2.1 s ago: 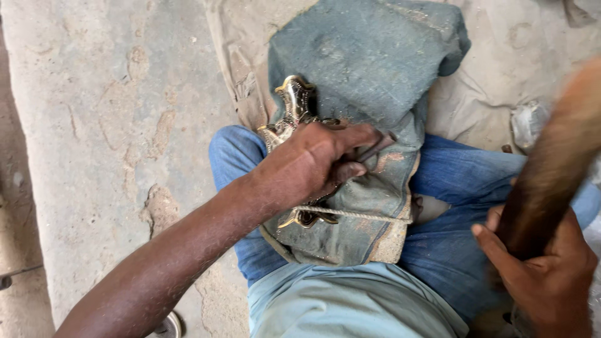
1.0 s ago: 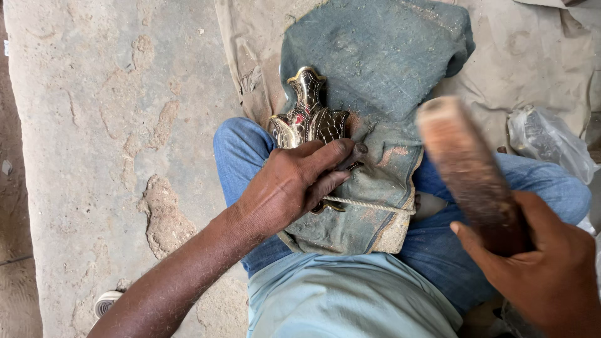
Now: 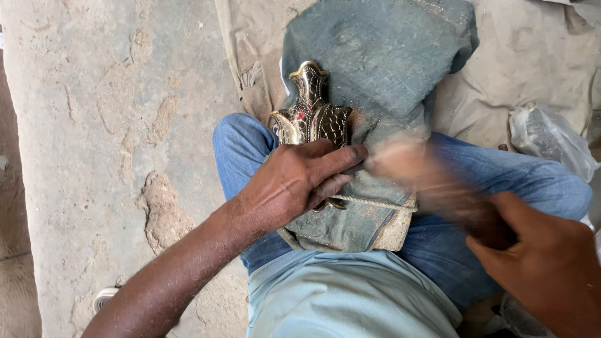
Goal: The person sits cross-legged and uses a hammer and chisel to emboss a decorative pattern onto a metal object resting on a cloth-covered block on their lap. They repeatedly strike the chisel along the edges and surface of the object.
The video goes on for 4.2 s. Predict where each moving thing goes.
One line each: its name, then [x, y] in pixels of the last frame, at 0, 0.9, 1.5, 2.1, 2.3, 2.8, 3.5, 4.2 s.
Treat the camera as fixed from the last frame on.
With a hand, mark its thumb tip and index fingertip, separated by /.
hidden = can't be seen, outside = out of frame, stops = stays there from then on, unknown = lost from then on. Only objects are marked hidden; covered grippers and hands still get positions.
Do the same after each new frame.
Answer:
wooden mallet stick: [446, 192] [452, 197] [467, 211] [436, 279] [436, 279] [436, 279] [436, 279] [459, 284]
small metal chisel: [355, 167] [361, 173] [341, 170] [274, 117] [288, 114] [332, 104] [238, 210] [268, 147]
engraved brass ornament: [311, 130] [311, 130] [311, 130] [311, 145] [312, 148] [340, 165] [331, 157] [318, 169]
stone block covered in green cloth: [368, 111] [368, 111] [368, 111] [368, 111] [354, 118] [346, 124] [353, 115] [335, 118]
left hand: [348, 182]/[362, 156] [349, 189]/[368, 162] [339, 187]/[345, 167] [297, 109]/[283, 108] [309, 113]/[296, 111] [355, 120]/[346, 101] [257, 214]/[251, 205] [279, 157]/[284, 149]
right hand: [462, 228]/[483, 210] [467, 235]/[487, 217] [453, 256]/[475, 239] [401, 146]/[433, 103] [386, 112]/[409, 58] [421, 143]/[422, 104] [338, 16]/outside [437, 270]/[455, 211]

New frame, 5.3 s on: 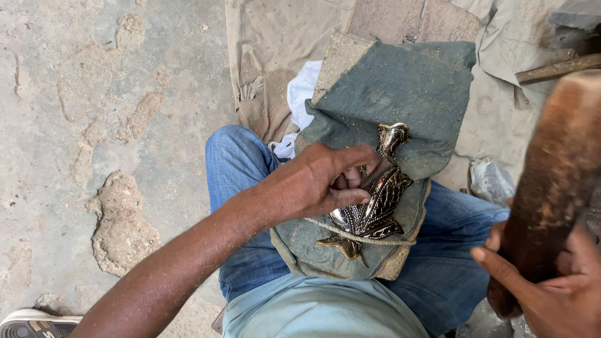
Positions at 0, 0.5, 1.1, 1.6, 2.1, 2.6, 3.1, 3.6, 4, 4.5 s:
wooden mallet stick: [547, 192] [500, 181] [483, 199] [498, 175] [546, 160] [505, 178] [483, 192] [489, 184] [485, 193] [482, 179]
left hand: [368, 199]/[372, 173] [371, 203]/[386, 162] [369, 200]/[383, 163] [366, 200]/[381, 162] [365, 199]/[376, 157] [366, 201]/[379, 157] [366, 204]/[380, 161] [365, 201]/[379, 159] stops
right hand: [485, 253]/[513, 209] [491, 240]/[503, 185] [494, 243]/[497, 206] [493, 238]/[498, 193] [506, 234]/[526, 219] [505, 236]/[512, 197] [496, 234]/[500, 189] [507, 233]/[510, 197] [504, 230]/[505, 186] [498, 227]/[501, 185]

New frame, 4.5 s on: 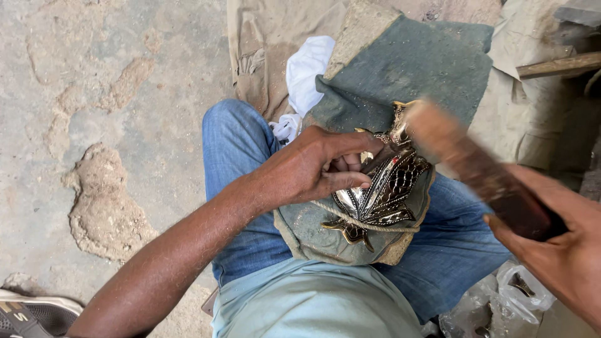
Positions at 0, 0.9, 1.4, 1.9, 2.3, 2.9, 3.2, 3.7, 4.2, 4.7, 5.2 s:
wooden mallet stick: [485, 173] [482, 177] [509, 148] [481, 182] [466, 216] hidden hidden hidden hidden hidden hidden
small metal chisel: [377, 160] [376, 157] [374, 158] [376, 156] [289, 138] [368, 224] [406, 265] [382, 250] [359, 236] [336, 221] [369, 147]
engraved brass ornament: [381, 179] [381, 179] [381, 179] [381, 179] [381, 179] [389, 169] [384, 166] [393, 169] [385, 157] [393, 159] [393, 159]
stone block covered in green cloth: [382, 129] [382, 129] [382, 129] [382, 129] [382, 129] [390, 140] [373, 138] [382, 134] [374, 127] stops
thin rope: [361, 223] [361, 223] [361, 223] [361, 223] [361, 223] [314, 200] [313, 205] [321, 200] [320, 189] [363, 214] [390, 172]
left hand: [370, 186]/[386, 146] [368, 187]/[382, 147] [367, 184]/[382, 146] [371, 179]/[387, 143] [307, 159]/[302, 146] [397, 251]/[419, 230] [409, 260]/[426, 229] [392, 254]/[387, 248] [395, 244]/[389, 237] [339, 238]/[349, 208] [375, 153]/[383, 134]
right hand: [495, 221]/[503, 181] [492, 219]/[503, 169] [499, 219]/[509, 173] [497, 221]/[503, 174] [449, 222]/[467, 190] [432, 117]/[465, 53] [461, 94]/[475, 50] [412, 63]/[449, 13] [390, 32]/outside [431, 196]/[430, 191] [393, 223]/[401, 200]

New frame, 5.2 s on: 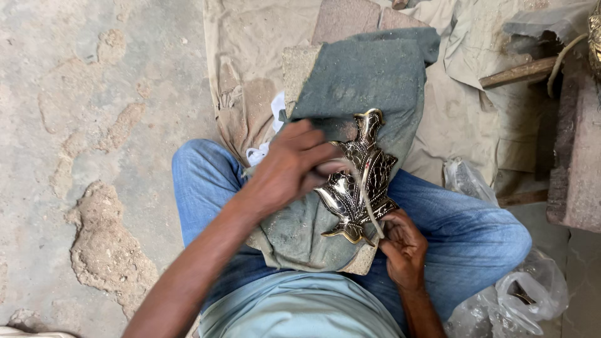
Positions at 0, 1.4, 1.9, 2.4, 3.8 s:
wooden mallet stick: hidden [511, 193] [506, 220] [488, 249] [431, 251]
small metal chisel: [331, 167] [237, 178] [302, 163] [357, 185] [381, 199]
thin rope: [361, 188] [303, 147] stops
left hand: [337, 171]/[340, 154] [244, 181]/[247, 170] [312, 185]/[312, 170] [352, 207]/[362, 176] [373, 211]/[390, 190]
right hand: [381, 238]/[382, 215] [488, 242]/[504, 217] [410, 262]/[457, 228] [411, 278]/[438, 246] [439, 282]/[455, 255]

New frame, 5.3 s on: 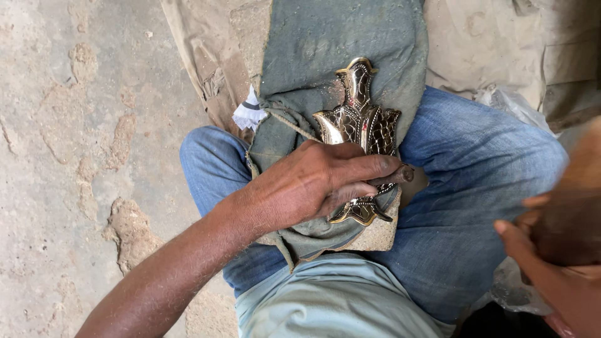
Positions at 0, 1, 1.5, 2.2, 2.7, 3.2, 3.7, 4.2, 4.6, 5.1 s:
wooden mallet stick: [573, 202] [492, 195] [490, 197] [558, 175] [499, 190] [564, 166] [512, 175] [556, 159] [520, 178] [540, 166]
small metal chisel: [393, 177] [388, 177] [386, 176] [382, 175] [379, 174] [380, 174] [378, 172] stops
left hand: [374, 196]/[395, 166] [374, 197]/[396, 162] [371, 199]/[392, 164] [368, 200]/[389, 162] [367, 197]/[389, 160] [364, 198]/[387, 157] stops
right hand: [504, 227]/[518, 223] [494, 232]/[511, 198] [497, 232]/[514, 205] [505, 226]/[524, 194] [515, 228]/[521, 194] [515, 227]/[523, 193] [509, 226]/[518, 207] [504, 221]/[517, 217] [507, 218]/[519, 211] [509, 217]/[524, 208]

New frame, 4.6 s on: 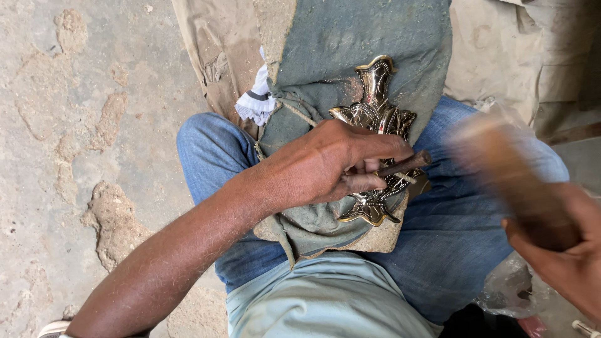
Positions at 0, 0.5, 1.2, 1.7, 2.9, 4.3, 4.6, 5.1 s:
wooden mallet stick: [516, 183] [534, 173] [528, 176] [545, 165] [580, 173] [501, 220] [555, 210] [508, 213]
small metal chisel: [404, 164] [401, 164] [402, 161] [397, 167] [400, 170] hidden [421, 172] [416, 174]
left hand: [378, 189]/[404, 153] [381, 189]/[405, 150] [386, 186]/[411, 147] [379, 190]/[405, 151] [381, 192]/[413, 157] [397, 191]/[422, 162] [396, 189]/[420, 157] [395, 189]/[425, 158]
right hand: [501, 221]/[514, 214] [502, 219]/[517, 212] [505, 222]/[517, 196] [499, 220]/[518, 193] [570, 237]/[544, 230] [504, 258]/[536, 245] [507, 258]/[536, 249] [506, 259]/[530, 242]

